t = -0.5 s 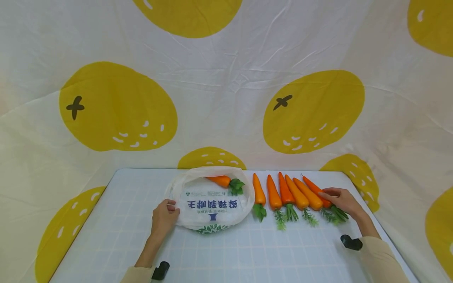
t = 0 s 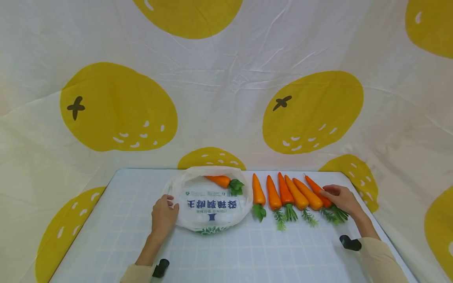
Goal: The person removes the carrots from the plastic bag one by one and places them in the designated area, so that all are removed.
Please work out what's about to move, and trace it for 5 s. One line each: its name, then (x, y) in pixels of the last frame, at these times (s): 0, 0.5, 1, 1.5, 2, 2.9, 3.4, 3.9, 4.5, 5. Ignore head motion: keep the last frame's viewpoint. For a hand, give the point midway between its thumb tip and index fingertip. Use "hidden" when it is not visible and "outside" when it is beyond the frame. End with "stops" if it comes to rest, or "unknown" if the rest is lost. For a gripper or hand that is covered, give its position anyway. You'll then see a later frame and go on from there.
orange carrot with broad green leaves: (222, 181) (222, 181) (222, 181) (222, 181) (222, 181) (221, 181) (222, 182) (218, 181) (209, 187) (209, 189)
left hand: (172, 204) (180, 184) (186, 176) (190, 172) (190, 174) (193, 177) (194, 176) (193, 171) stops
right hand: (323, 192) (320, 190) (310, 188) (292, 184) (266, 180) (232, 185) (224, 188) (219, 191) (214, 193) (212, 194)

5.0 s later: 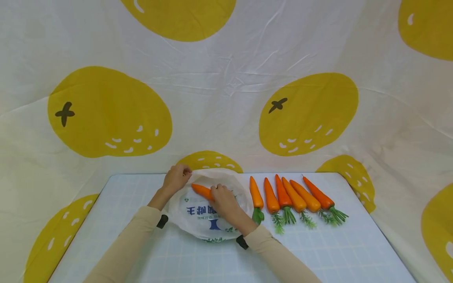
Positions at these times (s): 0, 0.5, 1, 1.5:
orange carrot with broad green leaves: (206, 193) (211, 192) (218, 186) (231, 177)
left hand: (188, 174) (185, 179) (175, 190) (171, 191)
right hand: (209, 199) (214, 198) (218, 193) (232, 185)

